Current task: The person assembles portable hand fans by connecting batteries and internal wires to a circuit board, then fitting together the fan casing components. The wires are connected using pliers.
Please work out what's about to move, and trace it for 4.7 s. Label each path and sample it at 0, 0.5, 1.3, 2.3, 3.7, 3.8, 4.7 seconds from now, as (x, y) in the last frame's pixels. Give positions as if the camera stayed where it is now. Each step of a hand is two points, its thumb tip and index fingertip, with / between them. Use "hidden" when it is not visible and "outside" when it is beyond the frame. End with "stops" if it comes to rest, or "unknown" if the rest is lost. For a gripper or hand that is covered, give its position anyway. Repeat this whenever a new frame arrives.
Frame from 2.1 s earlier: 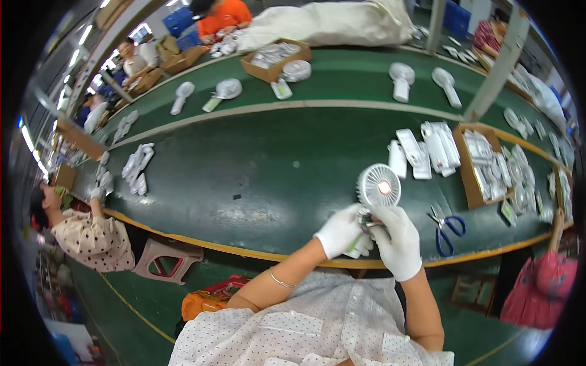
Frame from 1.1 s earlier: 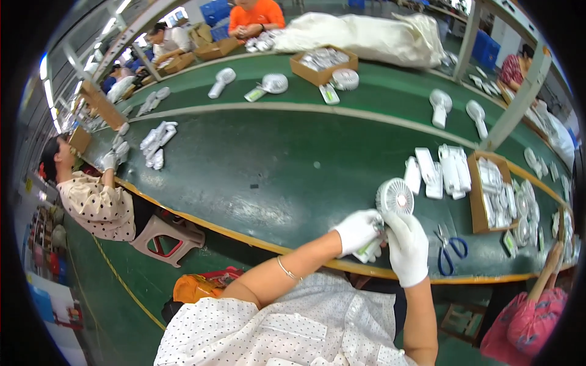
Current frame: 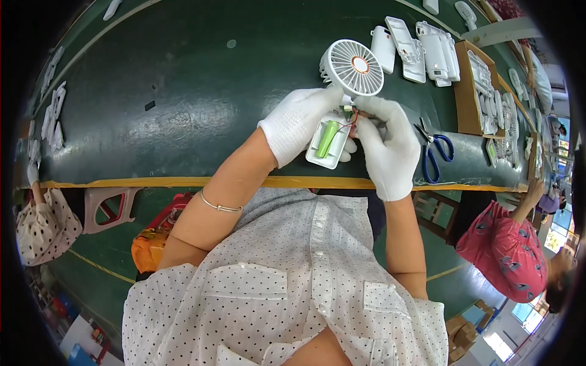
white hand fan with green battery: (344, 97) (343, 96) (342, 99) (330, 84) (325, 62) (326, 63) (319, 78)
white plastic handle cover: (402, 40) (402, 40) (402, 40) (402, 40) (340, 97) (339, 97) (338, 116)
left hand: (343, 88)/(354, 112) (341, 90)/(353, 112) (340, 104)/(344, 115) (335, 106)/(341, 97) (325, 96)/(327, 79) (326, 105)/(336, 66) (339, 94)/(348, 82)
right hand: (362, 119)/(361, 102) (361, 119)/(352, 101) (353, 133)/(346, 118) (427, 117)/(429, 102) (347, 125)/(363, 91) (338, 123)/(355, 90) (329, 142)/(327, 130)

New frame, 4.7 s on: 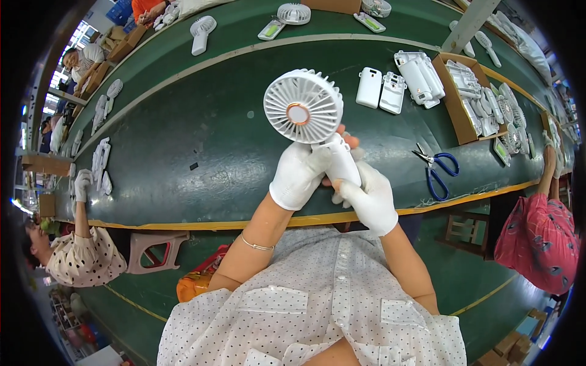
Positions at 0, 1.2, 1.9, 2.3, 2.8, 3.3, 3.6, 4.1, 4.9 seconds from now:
white hand fan with green battery: (317, 134) (301, 122) (318, 128) (317, 130) (320, 125) (306, 125) (320, 133) (335, 135) (312, 122)
white plastic handle cover: (340, 161) hidden hidden (380, 153) (339, 144) (328, 150) (342, 166) (344, 164) (323, 134)
left hand: (328, 145)/(340, 132) (311, 136)/(319, 127) (307, 115)/(329, 118) (328, 140)/(336, 139) (323, 127)/(341, 129) (322, 133)/(332, 126) (330, 147)/(342, 135) (342, 161)/(348, 137) (307, 120)/(329, 121)
right hand: (336, 183)/(336, 174) (317, 155)/(327, 137) (330, 142)/(334, 134) (380, 168)/(392, 139) (342, 155)/(345, 133) (331, 178)/(327, 154) (349, 190)/(342, 184) (337, 183)/(334, 190) (319, 142)/(333, 129)

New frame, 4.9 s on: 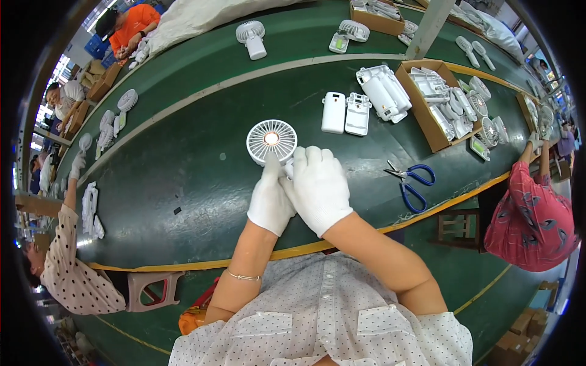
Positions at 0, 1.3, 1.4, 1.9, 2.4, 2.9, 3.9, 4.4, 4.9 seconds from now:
white hand fan with green battery: (279, 156) (307, 172) (306, 172) (289, 165) (297, 165) (296, 157) (302, 157) (193, 86) (253, 27)
white plastic handle cover: (290, 167) (347, 170) (347, 170) (351, 171) (355, 172) (302, 175) (314, 191) (198, 107) (270, 29)
white hand fan with green battery: (349, 36) (349, 36) (349, 36) (349, 36) (349, 36) (349, 36) (349, 36) (349, 36) (226, 81)
left hand: (274, 155)/(297, 151) (304, 187)/(316, 173) (305, 188)/(317, 174) (299, 186)/(313, 168) (304, 184)/(317, 167) (302, 181)/(312, 166) (304, 194)/(313, 159) (194, 86)/(198, 96) (232, 80)/(216, 62)
right hand: (289, 175)/(301, 160) (335, 46)/(347, 41) (328, 47)/(338, 43) (298, 143)/(287, 114) (359, 185)/(355, 156) (315, 196)/(311, 168) (326, 193)/(319, 218) (331, 215)/(314, 212) (329, 213)/(313, 207)

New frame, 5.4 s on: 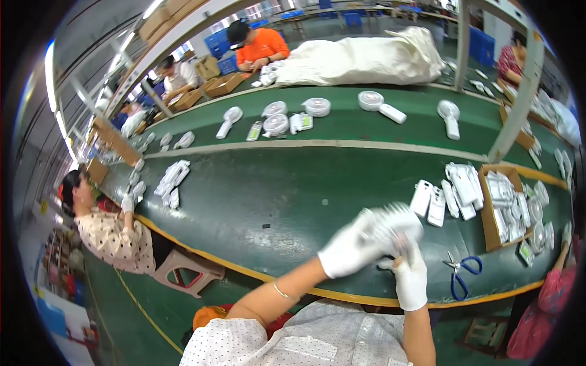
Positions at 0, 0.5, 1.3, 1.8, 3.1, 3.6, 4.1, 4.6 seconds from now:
white hand fan with green battery: (394, 232) (429, 239) (421, 251) (400, 265) (396, 258) (390, 249) stops
left hand: (383, 239)/(383, 211) (394, 259)/(398, 228) (381, 269)/(390, 251) (389, 276)/(394, 258) (393, 261)/(395, 263) (390, 252)/(394, 258) (391, 243)/(396, 257) (388, 244)/(397, 258)
right hand: (399, 256)/(400, 235) (455, 240)/(430, 222) (467, 243)/(445, 223) (415, 257)/(412, 254) (391, 286)/(384, 275) (394, 274)/(387, 261) (404, 266)/(403, 253) (401, 265)/(398, 253)

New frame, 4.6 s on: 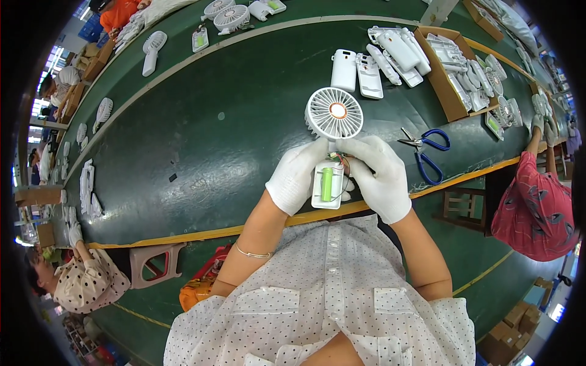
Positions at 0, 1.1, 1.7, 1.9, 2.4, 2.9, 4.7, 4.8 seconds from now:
white hand fan with green battery: (331, 144) (335, 146) (282, 124) (284, 124) (290, 126) (293, 126) (253, 113) (246, 107)
white plastic handle cover: (369, 76) (369, 76) (369, 76) (369, 76) (371, 69) (351, 133) (258, 149) (249, 144)
left hand: (324, 138)/(343, 152) (331, 147)/(340, 157) (286, 132)/(298, 123) (289, 131)/(302, 124) (295, 136)/(310, 127) (309, 154)/(317, 129) (231, 123)/(257, 122) (221, 119)/(248, 122)
right hand: (351, 160)/(341, 146) (346, 172)/(338, 160) (342, 183)/(334, 157) (330, 184)/(316, 161) (370, 97)/(371, 70) (360, 155)/(367, 124) (333, 187)/(312, 189) (335, 188)/(314, 189)

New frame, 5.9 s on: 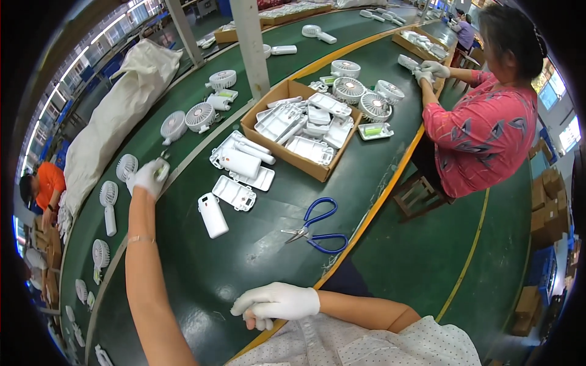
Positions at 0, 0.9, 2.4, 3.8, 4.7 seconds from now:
white hand fan with green battery: (168, 142) (264, 323) (224, 315) (224, 305) (223, 308)
left hand: (155, 173)/(156, 166) (294, 329)/(291, 314) (241, 290)/(247, 282) (231, 286)/(251, 282) (245, 294)/(249, 288)
right hand: (252, 312)/(234, 316) (235, 275)/(229, 271) (264, 311)/(242, 306) (262, 286)/(246, 285) (259, 296)/(240, 294)

